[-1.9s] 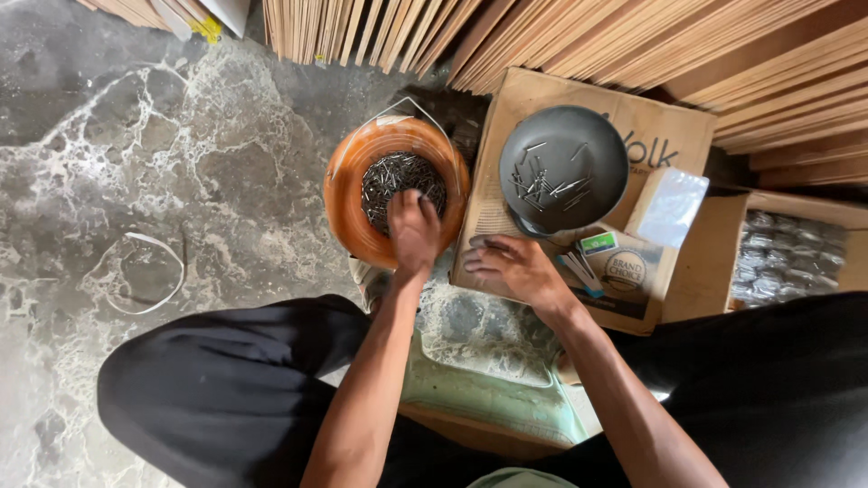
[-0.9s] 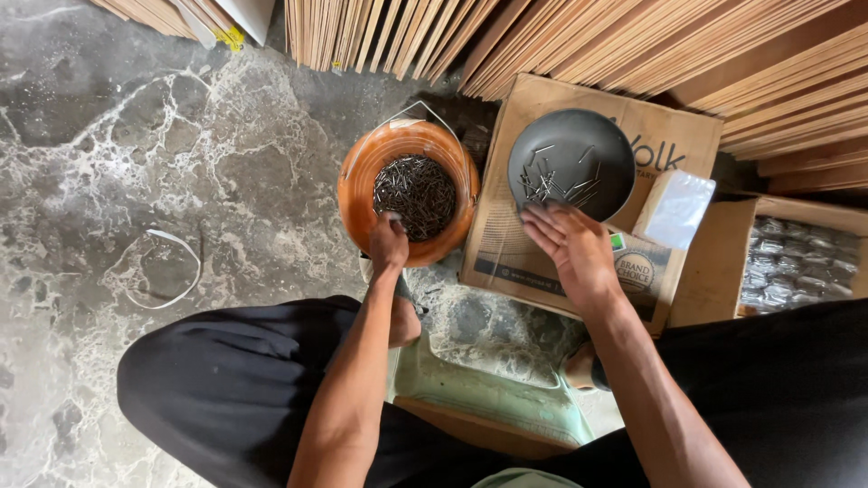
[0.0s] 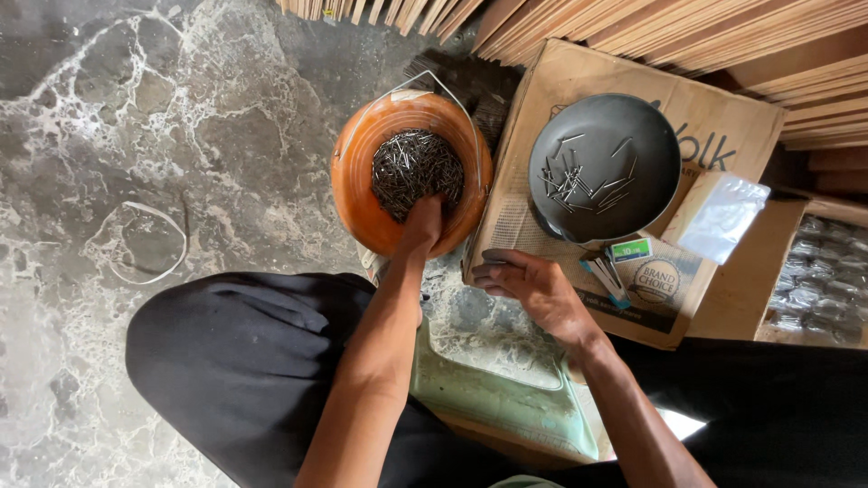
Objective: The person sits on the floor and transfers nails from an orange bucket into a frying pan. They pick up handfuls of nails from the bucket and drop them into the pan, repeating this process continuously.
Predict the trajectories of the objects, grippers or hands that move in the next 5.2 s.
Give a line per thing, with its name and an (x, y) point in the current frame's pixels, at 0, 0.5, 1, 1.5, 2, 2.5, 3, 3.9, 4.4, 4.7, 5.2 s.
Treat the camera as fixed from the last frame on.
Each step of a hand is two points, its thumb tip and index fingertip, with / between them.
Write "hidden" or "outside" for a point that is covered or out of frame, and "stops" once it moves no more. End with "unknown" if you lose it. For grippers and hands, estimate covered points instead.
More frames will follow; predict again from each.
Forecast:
small bunch of metal nails: hidden hidden hidden hidden hidden hidden hidden (543, 227) (581, 215) hidden hidden
left hand: (443, 219)/(447, 200) (439, 220)/(438, 220) (437, 224)/(436, 216) (434, 220)/(433, 209) (437, 222)/(437, 220) (440, 224)/(438, 216) (437, 227)/(431, 209) (540, 245)/(553, 222) (428, 206)/(436, 197) (430, 223)/(433, 198) (442, 217)/(442, 201)
right hand: (487, 272)/(477, 252) (487, 275)/(478, 253) (487, 275)/(477, 254) (487, 279)/(476, 256) (488, 276)/(477, 257) (488, 277)/(478, 254) (481, 285)/(472, 261) (556, 226)/(533, 229) (585, 236)/(580, 212) (513, 257)/(504, 241) (504, 256)/(495, 245)

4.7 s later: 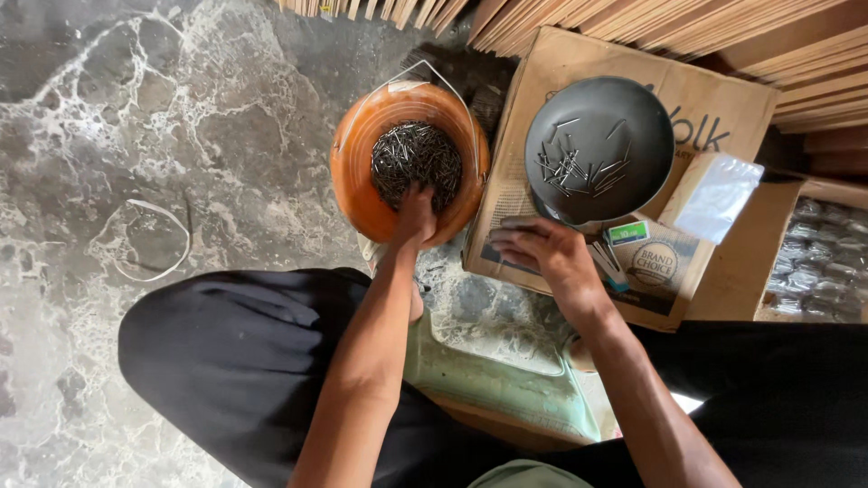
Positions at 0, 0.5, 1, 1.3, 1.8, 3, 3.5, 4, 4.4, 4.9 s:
small bunch of metal nails: hidden hidden hidden (465, 158) (568, 203) hidden hidden hidden hidden hidden
left hand: (430, 214)/(432, 189) (441, 208)/(442, 192) (436, 195)/(437, 190) (472, 169)/(474, 165) (553, 225)/(572, 209) (439, 212)/(443, 204) (431, 211)/(433, 202) (428, 216)/(427, 194) (432, 209)/(438, 200) (429, 197)/(425, 177)
right hand: (511, 236)/(502, 221) (502, 237)/(493, 227) (501, 245)/(490, 234) (529, 239)/(502, 220) (599, 195)/(574, 198) (512, 235)/(499, 226) (510, 237)/(496, 227) (503, 245)/(492, 229) stops

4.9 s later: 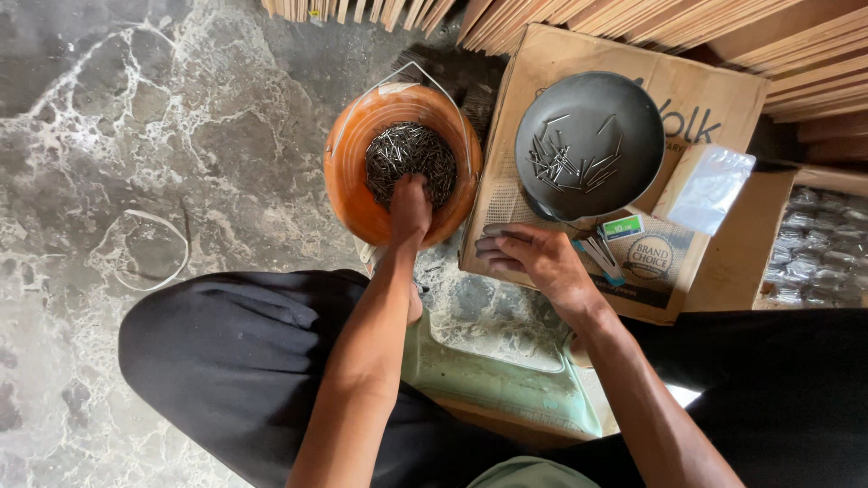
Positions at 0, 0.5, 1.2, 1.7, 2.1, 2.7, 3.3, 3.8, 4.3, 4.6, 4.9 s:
small bunch of metal nails: hidden (556, 193) (541, 211) hidden hidden hidden hidden hidden hidden hidden hidden
small bunch of metal nails: hidden hidden hidden hidden hidden hidden (542, 202) (585, 213) hidden hidden hidden
left hand: (425, 201)/(421, 181) (550, 208)/(556, 201) (426, 214)/(422, 204) (423, 213)/(429, 190) (425, 217)/(432, 211) (426, 217)/(425, 205) (526, 216)/(547, 199) (565, 240)/(586, 217) (424, 208)/(427, 199) (423, 222)/(428, 193) (431, 225)/(437, 209)
right hand: (495, 242)/(484, 229) (573, 192)/(530, 194) (543, 222)/(533, 208) (503, 231)/(493, 222) (508, 231)/(497, 223) (505, 234)/(493, 224) (560, 194)/(516, 208) (598, 199)/(571, 195) (541, 218)/(530, 219) (482, 255)/(471, 243) (478, 254)/(465, 240)

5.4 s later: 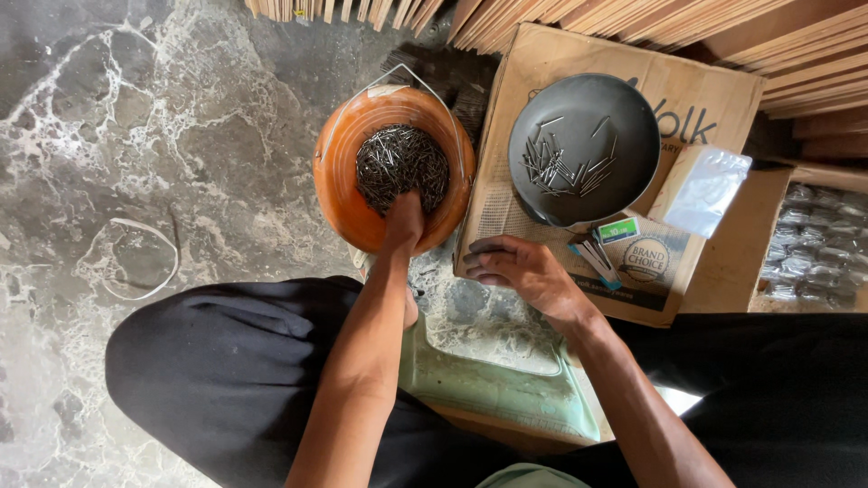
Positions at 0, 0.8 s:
left hand: (416, 215)/(420, 202) (478, 186)/(479, 177)
right hand: (477, 261)/(466, 245) (511, 260)/(500, 231)

